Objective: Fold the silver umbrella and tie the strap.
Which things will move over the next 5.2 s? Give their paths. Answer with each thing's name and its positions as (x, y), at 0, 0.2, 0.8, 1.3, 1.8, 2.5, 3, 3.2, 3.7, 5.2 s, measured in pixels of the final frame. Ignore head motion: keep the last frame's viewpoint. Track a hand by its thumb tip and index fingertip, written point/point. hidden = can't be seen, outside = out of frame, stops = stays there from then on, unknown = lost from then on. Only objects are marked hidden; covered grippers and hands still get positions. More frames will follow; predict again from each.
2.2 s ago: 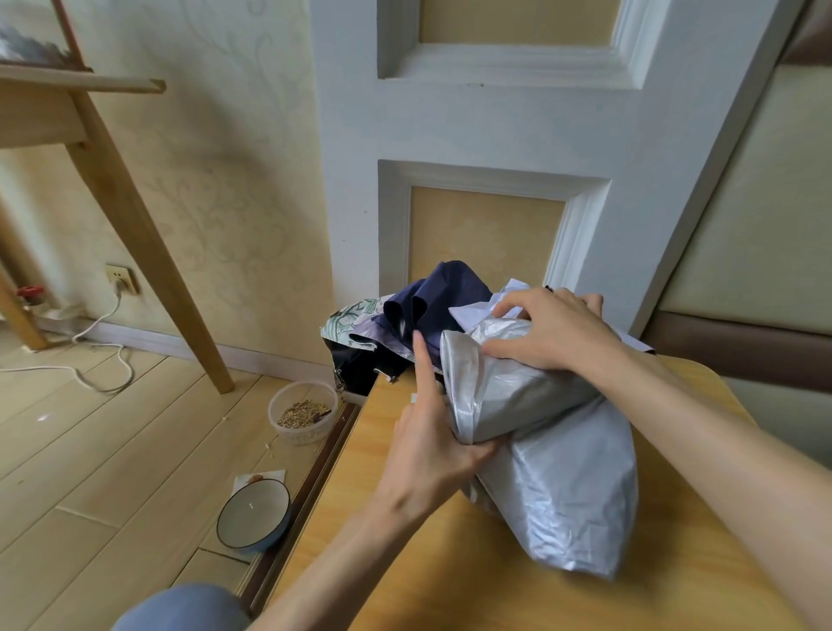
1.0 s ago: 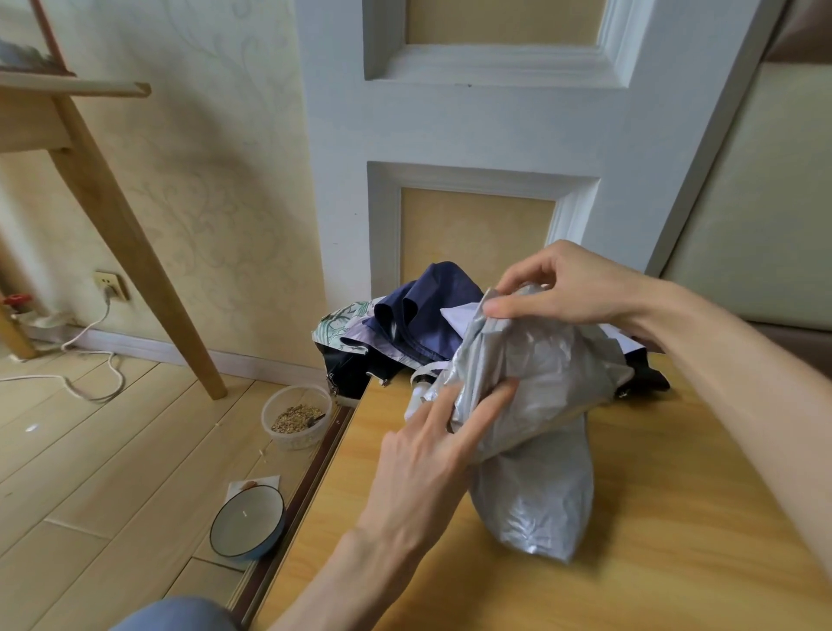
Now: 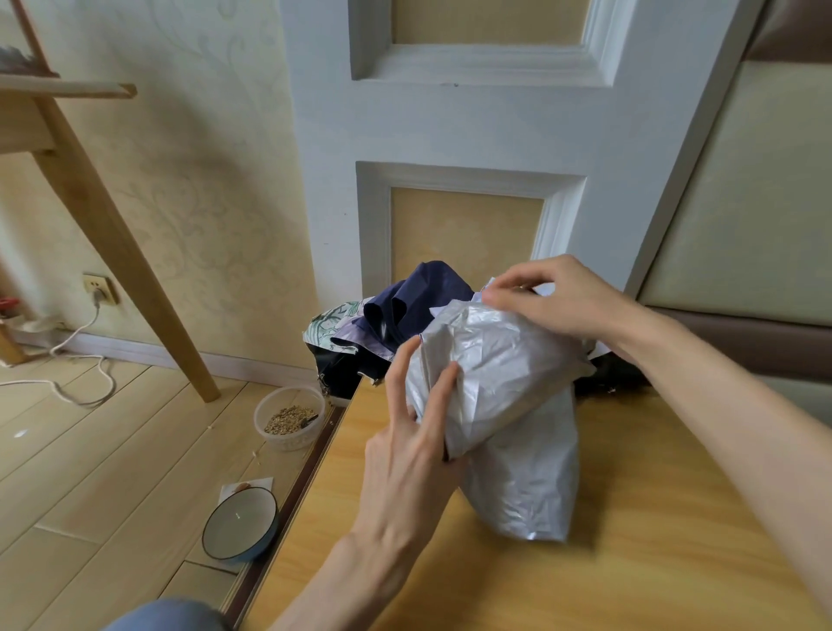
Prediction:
silver folding umbrella: (504, 390) (506, 394) (498, 387) (452, 352) (485, 361) (479, 363) (417, 332) (433, 338) (430, 338) (498, 384)
left hand: (462, 453)/(455, 370) (461, 460)/(468, 370) (459, 440)/(439, 362) (427, 381)/(421, 398) (487, 397)/(467, 391) (456, 385)/(447, 438) (399, 357)/(400, 390) (397, 355)/(390, 400) (401, 363)/(395, 404) (490, 421)/(422, 352)
right hand: (481, 293)/(484, 295) (482, 308)/(495, 309) (481, 271)/(487, 268) (482, 319)/(496, 296) (459, 306)/(476, 297) (455, 305)/(472, 286) (510, 372)/(501, 362) (560, 376)/(548, 370) (523, 370)/(518, 370) (489, 251)/(483, 241)

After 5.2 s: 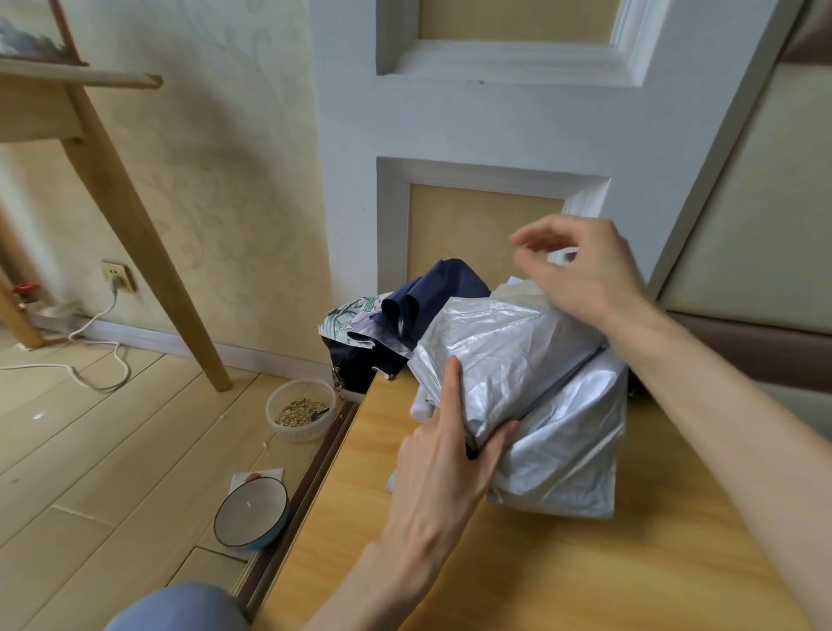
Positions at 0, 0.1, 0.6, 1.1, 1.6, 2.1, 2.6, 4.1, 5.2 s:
silver folding umbrella: (520, 384) (517, 378) (523, 370) (517, 351) (531, 385) (469, 348) (461, 336) (419, 326) (416, 331)
left hand: (510, 421)/(443, 349) (507, 415)/(437, 344) (506, 406)/(451, 336) (507, 406)/(428, 318) (503, 391)/(486, 415) (445, 361)/(440, 401) (429, 347)/(434, 384) (384, 340)/(399, 365) (385, 339)/(395, 361)
right hand: (515, 249)/(509, 239) (517, 272)/(541, 251) (530, 313)/(537, 291) (511, 296)/(523, 279) (491, 303)/(505, 293) (519, 380)/(515, 380) (565, 319)/(549, 322) (482, 405)/(539, 320) (547, 368)/(547, 328)

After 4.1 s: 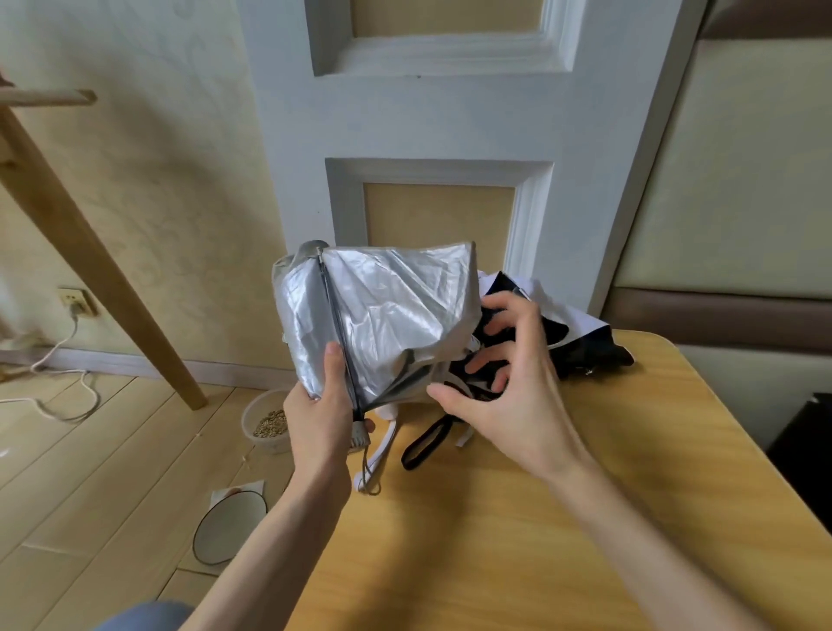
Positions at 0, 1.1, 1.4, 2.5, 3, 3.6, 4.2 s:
silver folding umbrella: (364, 323) (364, 328) (380, 335) (367, 310) (395, 318) (405, 324) (404, 331)
left hand: (332, 340)/(352, 364) (333, 339)/(348, 360) (358, 348)/(372, 361) (374, 353)/(350, 348) (389, 363)/(362, 358) (390, 370)/(362, 356) (387, 353)/(358, 362)
right hand: (430, 395)/(478, 306) (496, 353)/(491, 314) (478, 364)/(502, 333) (484, 323)/(486, 298) (517, 326)/(513, 302) (491, 298)/(486, 317) (522, 287)/(497, 303)

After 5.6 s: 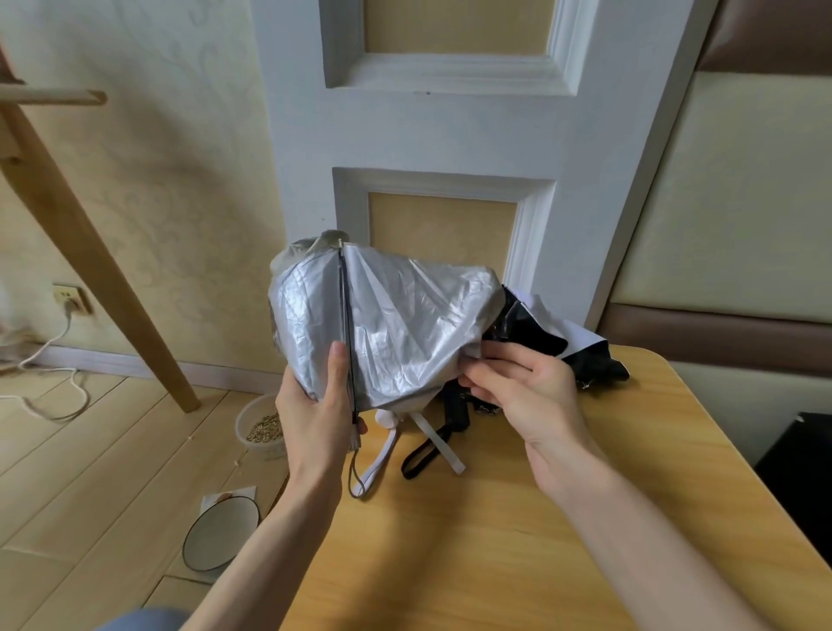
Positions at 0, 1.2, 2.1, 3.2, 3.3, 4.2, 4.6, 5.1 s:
silver folding umbrella: (364, 325) (354, 324) (401, 326) (451, 396) (448, 393) (451, 367) (445, 361) (434, 371)
left hand: (337, 343)/(337, 351) (326, 341)/(329, 348) (409, 374)/(372, 352) (429, 426)/(405, 398) (428, 425)/(407, 388) (415, 420)/(405, 310) (433, 419)/(392, 336) (384, 337)/(393, 351)
right hand: (465, 363)/(473, 341) (521, 361)/(528, 343) (510, 281)/(492, 316) (412, 338)/(393, 328) (408, 335)/(392, 311) (440, 317)/(462, 301) (433, 303)/(468, 308) (429, 317)/(462, 324)

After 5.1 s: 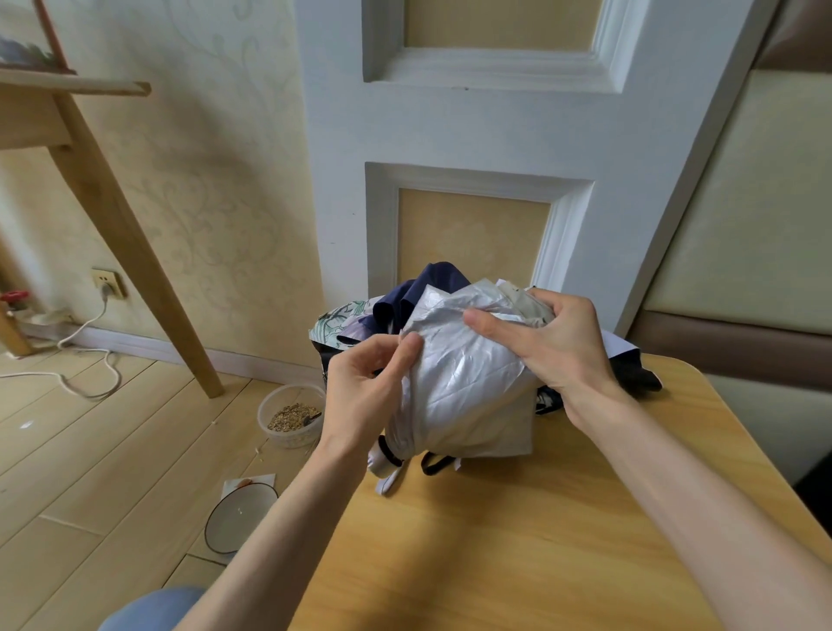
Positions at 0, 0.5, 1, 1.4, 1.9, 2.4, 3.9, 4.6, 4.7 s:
silver folding umbrella: (465, 371) (492, 372) (484, 372) (442, 359) (441, 348) (435, 346) (486, 381) (495, 399) (497, 400)
left hand: (417, 334)/(424, 348) (481, 426)/(456, 341) (466, 388)/(452, 392) (433, 368)/(422, 376) (418, 354)/(410, 373) (416, 357)/(408, 367) (481, 411)/(469, 399) (434, 384)/(440, 422) (431, 382)/(441, 422)
right hand: (464, 316)/(495, 324) (474, 306)/(502, 316) (506, 295)/(512, 271) (516, 357)/(526, 341) (554, 325)/(547, 350) (537, 342)/(545, 327) (475, 296)/(476, 276) (479, 320)/(489, 314) (481, 333)/(491, 318)

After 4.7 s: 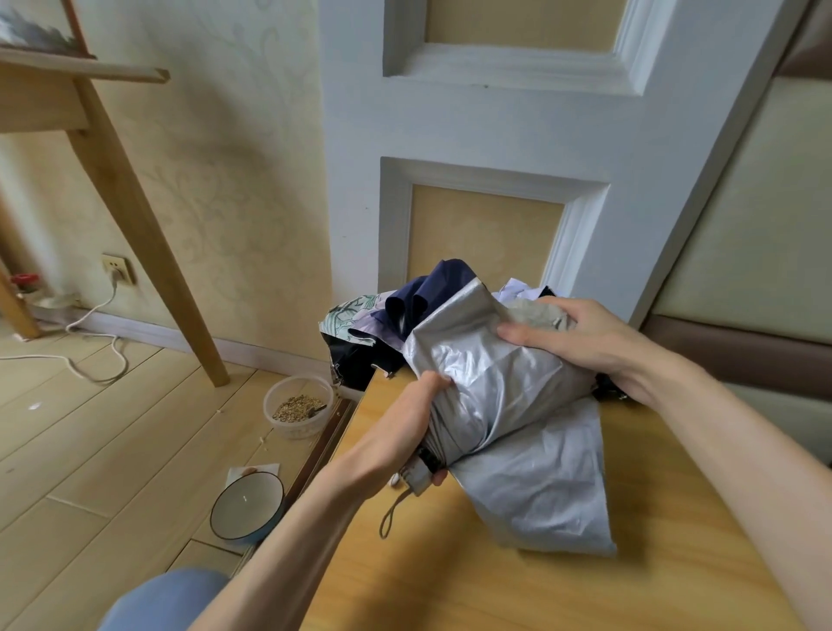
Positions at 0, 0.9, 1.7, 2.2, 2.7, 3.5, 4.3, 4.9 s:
silver folding umbrella: (510, 397) (511, 381) (513, 392) (517, 388) (518, 387) (527, 387) (497, 402) (495, 407)
left hand: (445, 377)/(453, 417) (457, 365)/(437, 364) (434, 342)/(420, 365) (443, 394)/(438, 380) (448, 388)/(436, 384) (448, 366)/(447, 372) (415, 332)/(417, 341) (404, 331)/(408, 341)
right hand: (497, 330)/(505, 316) (528, 295)/(548, 325) (535, 310)/(542, 316) (542, 300)/(550, 321) (543, 300)/(554, 328) (563, 299)/(570, 327) (520, 332)/(521, 338) (511, 344)/(519, 333)

